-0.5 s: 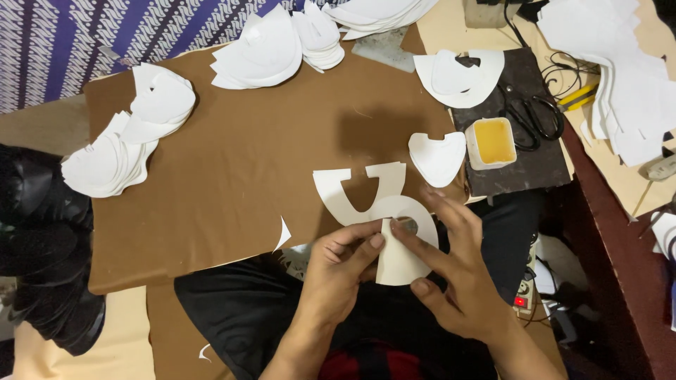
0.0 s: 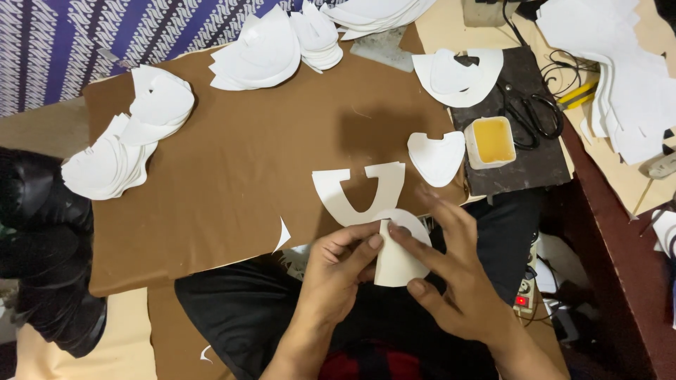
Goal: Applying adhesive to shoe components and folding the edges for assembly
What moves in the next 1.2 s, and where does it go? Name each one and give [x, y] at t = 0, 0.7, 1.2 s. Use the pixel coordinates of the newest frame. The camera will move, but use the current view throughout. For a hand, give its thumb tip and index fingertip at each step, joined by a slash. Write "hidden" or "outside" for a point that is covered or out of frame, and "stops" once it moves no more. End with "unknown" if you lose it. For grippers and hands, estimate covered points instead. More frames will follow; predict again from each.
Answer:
curved cream shoe component: [402, 251] [399, 250] [405, 268]
right hand: [413, 280]/[391, 230] [450, 280]/[408, 237] [458, 257]/[423, 211]

